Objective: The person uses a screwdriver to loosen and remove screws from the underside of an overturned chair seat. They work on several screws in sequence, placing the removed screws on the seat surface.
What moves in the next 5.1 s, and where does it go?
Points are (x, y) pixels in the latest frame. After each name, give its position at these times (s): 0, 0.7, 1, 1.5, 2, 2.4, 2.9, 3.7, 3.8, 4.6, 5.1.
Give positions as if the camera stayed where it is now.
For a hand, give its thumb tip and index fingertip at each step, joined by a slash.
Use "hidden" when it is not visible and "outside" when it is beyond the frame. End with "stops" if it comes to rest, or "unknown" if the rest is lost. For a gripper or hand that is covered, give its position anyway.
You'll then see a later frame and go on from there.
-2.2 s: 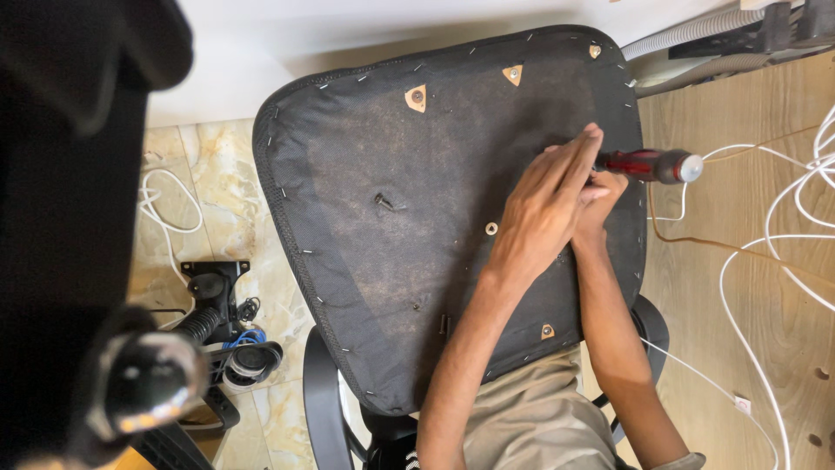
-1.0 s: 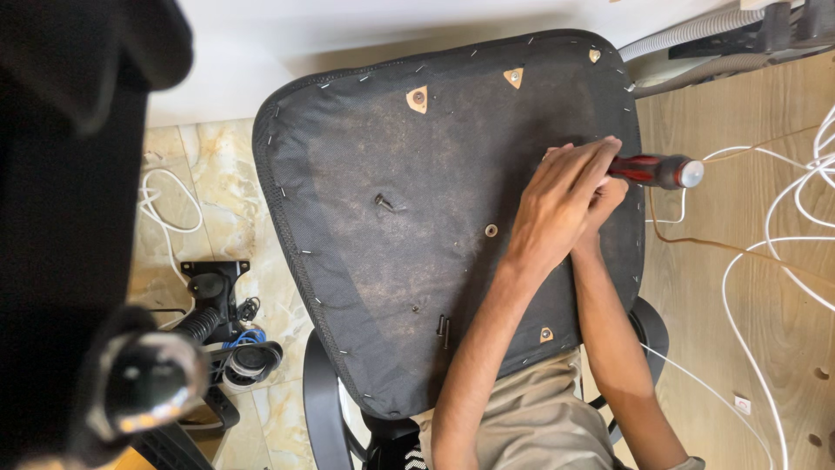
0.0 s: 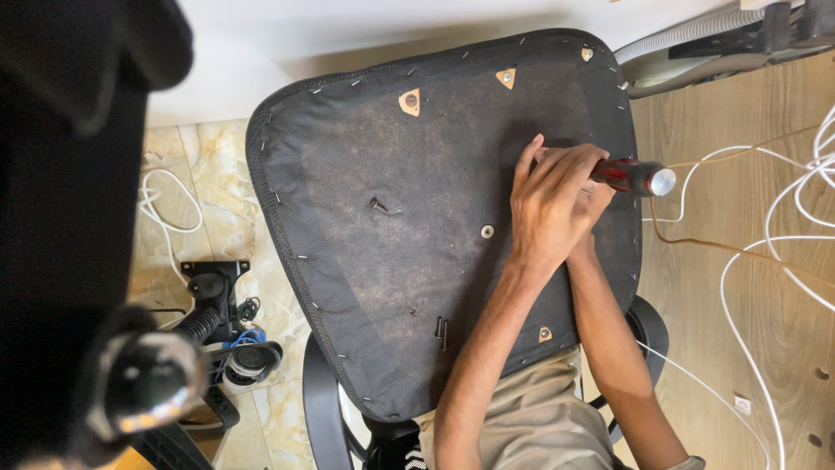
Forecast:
red and black screwdriver: (613, 174) (626, 168) (625, 167) (633, 174) (633, 174) (630, 179) (614, 164) (606, 163) (613, 168) (612, 171) (622, 168)
left hand: (602, 182)/(597, 155) (601, 178)/(605, 149) (601, 175)/(597, 151) (601, 184)/(615, 144) (616, 181)/(610, 156) (609, 189)/(620, 146) (598, 178)/(597, 143) (590, 175)/(593, 139) (589, 178)/(596, 138) (593, 181)/(595, 142) (587, 178)/(594, 149)
right hand: (545, 169)/(541, 157) (561, 167)/(551, 150) (559, 168)/(559, 174) (568, 173)/(560, 170) (576, 165)/(566, 162) (557, 165)/(551, 164) (568, 163)/(568, 176) (564, 166)/(564, 168) (565, 167)/(568, 181) (557, 170)/(559, 179) (562, 173)/(561, 196)

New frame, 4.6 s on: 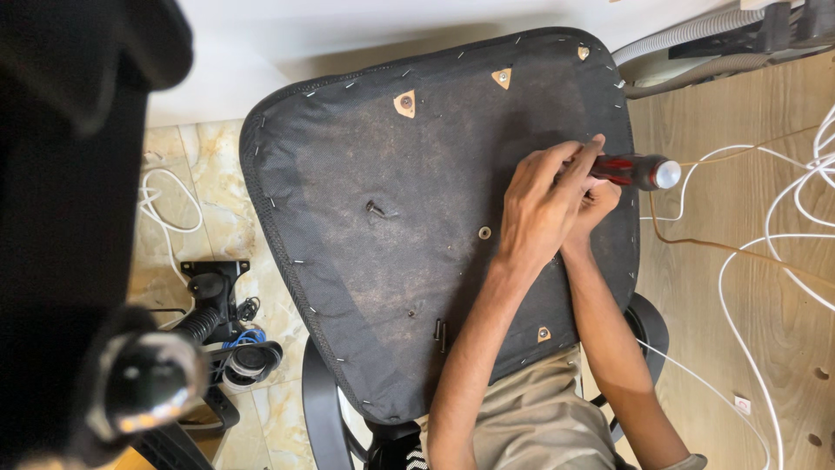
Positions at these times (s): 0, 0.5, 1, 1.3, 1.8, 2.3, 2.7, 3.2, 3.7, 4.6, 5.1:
left hand: (594, 179)/(596, 139) (588, 176)/(596, 147) (608, 183)/(600, 156) (597, 188)/(607, 144) (583, 174)/(580, 149) (570, 175)/(591, 134) (593, 170)/(587, 136) (588, 171)/(584, 144) (580, 176)/(606, 134) (575, 176)/(598, 138) (591, 184)/(594, 143)
right hand: (558, 168)/(560, 176) (563, 171)/(562, 194) (575, 170)/(578, 184) (577, 174)/(578, 195) (561, 166)/(570, 188) (555, 167)/(566, 187) (563, 160)/(567, 174) (564, 164)/(568, 184) (562, 166)/(566, 186) (557, 167)/(558, 172) (557, 165)/(560, 163)

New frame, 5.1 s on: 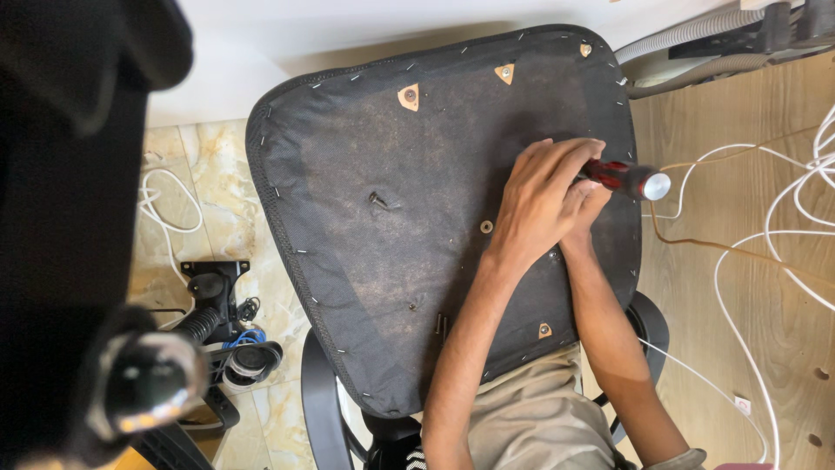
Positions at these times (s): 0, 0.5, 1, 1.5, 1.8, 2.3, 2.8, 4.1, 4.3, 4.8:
red and black screwdriver: (605, 174) (609, 170) (624, 176) (610, 179) (627, 171) (631, 161) (601, 164) (608, 173) (617, 177) (609, 171)
left hand: (591, 186)/(595, 145) (592, 176)/(588, 150) (591, 182)/(610, 146) (589, 190)/(603, 147) (593, 181)/(607, 147) (584, 177)/(611, 135) (593, 177)/(588, 146) (598, 184)/(590, 149) (602, 181)/(613, 136) (595, 185)/(597, 149)
right hand: (558, 167)/(561, 164) (561, 167)/(562, 170) (564, 162)/(561, 148) (551, 164)/(554, 152) (558, 160)/(553, 146) (561, 159)/(556, 154) (557, 162)/(558, 164) (557, 159)/(566, 147) (557, 159)/(561, 145) (557, 157)/(559, 146)

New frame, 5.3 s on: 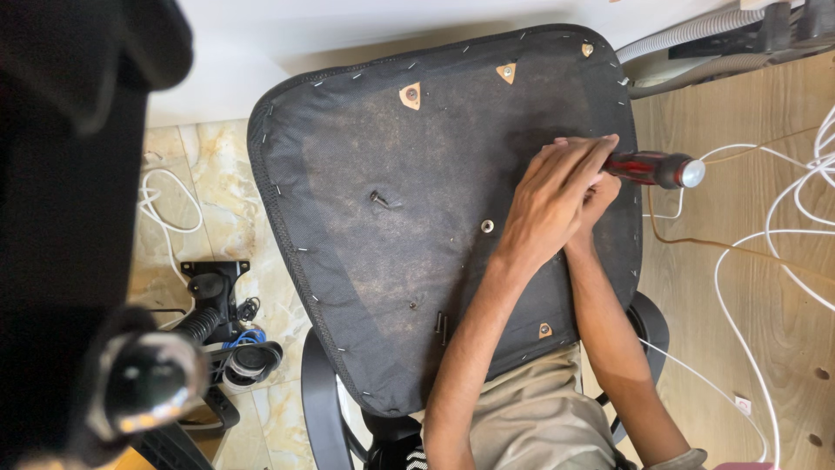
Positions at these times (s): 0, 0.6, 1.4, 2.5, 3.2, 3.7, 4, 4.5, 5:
red and black screwdriver: (628, 166) (627, 171) (610, 173) (605, 171) (617, 175) (615, 176) (630, 173) (608, 178) (645, 169)
left hand: (590, 177)/(607, 135) (602, 181)/(610, 142) (594, 184)/(604, 136) (593, 180)/(590, 152) (584, 181)/(608, 142) (595, 185)/(599, 145) (586, 177)/(606, 145) (590, 181)/(591, 153) (603, 180)/(619, 138)
right hand: (564, 165)/(557, 165) (570, 167)/(575, 185) (565, 162)/(566, 163) (559, 161)/(570, 142) stops

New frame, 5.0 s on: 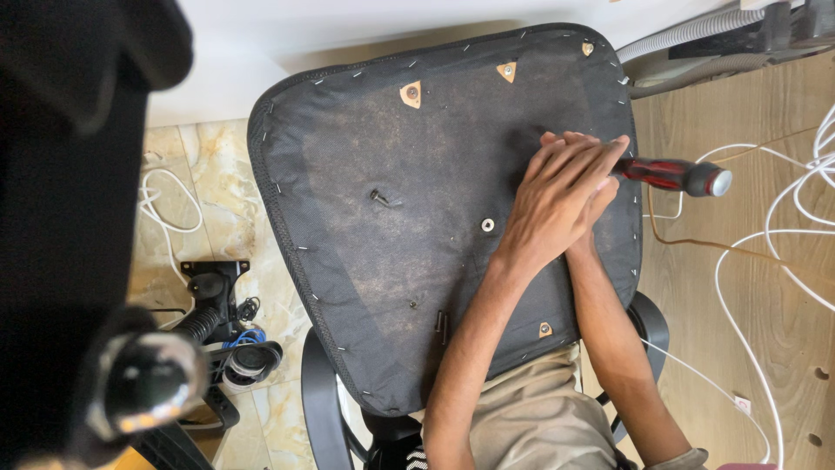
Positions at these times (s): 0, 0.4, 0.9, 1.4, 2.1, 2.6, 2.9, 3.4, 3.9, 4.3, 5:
red and black screwdriver: (643, 170) (632, 176) (623, 177) (625, 176) (630, 187) (630, 188) (605, 189) (609, 192) (653, 152) (672, 92) (614, 66)
black fabric chair seat: (445, 206) (445, 206) (445, 206) (445, 206) (445, 206) (445, 206) (445, 206) (445, 206) (453, 209) (468, 200) (460, 205)
left hand: (601, 181)/(618, 139) (596, 180)/(610, 153) (599, 184)/(604, 145) (594, 177)/(610, 145) (602, 189)/(617, 158) (601, 185)/(603, 166) (582, 188)/(589, 161) (589, 190)/(590, 167) (589, 195)/(559, 135) (497, 97)/(486, 58) (488, 65)/(452, 22)
right hand: (563, 157)/(568, 142) (557, 157)/(556, 143) (562, 164)/(568, 162) (563, 156)/(572, 137) (567, 165)/(569, 150) (557, 168)/(560, 165) (556, 170)/(562, 159) (563, 177)/(564, 156) (593, 160)/(579, 153) (621, 121)/(600, 127) (594, 109)/(568, 123)

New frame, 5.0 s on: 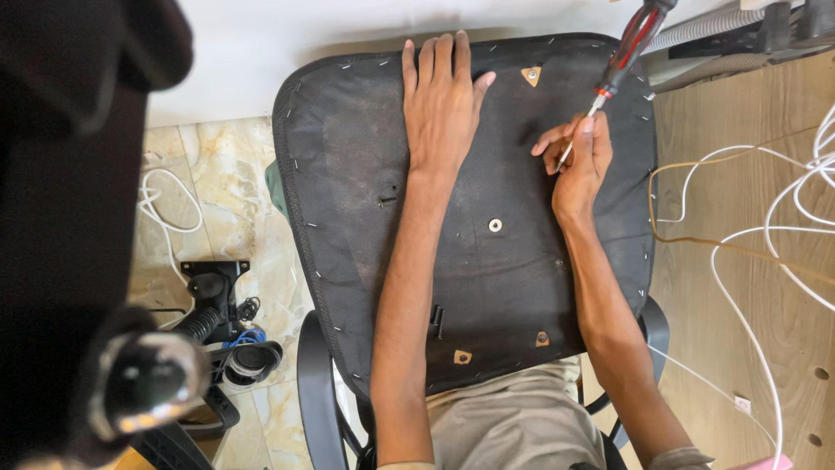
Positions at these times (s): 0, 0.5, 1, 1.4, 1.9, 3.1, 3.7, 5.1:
red and black screwdriver: (613, 78) (636, 96) (656, 102) (671, 87) (636, 118) (639, 75) (638, 78) (648, 103)
black fabric chair seat: (463, 209) (485, 219) (503, 223) (492, 203) (474, 229) (471, 194) (482, 200) (500, 218)
left hand: (492, 75)/(458, 35) (522, 68)/(496, 42) (540, 75)/(516, 45) (534, 48)/(514, 10) (501, 84)/(480, 56) (488, 34)/(471, 12) (498, 49)/(483, 18) (534, 44)/(501, 52)
right hand: (594, 118)/(568, 133) (620, 135)/(596, 150) (644, 145)/(620, 161) (656, 129)/(628, 143) (625, 159)/(600, 177) (631, 115)/(606, 135) (628, 120)/(605, 136) (652, 131)/(631, 145)

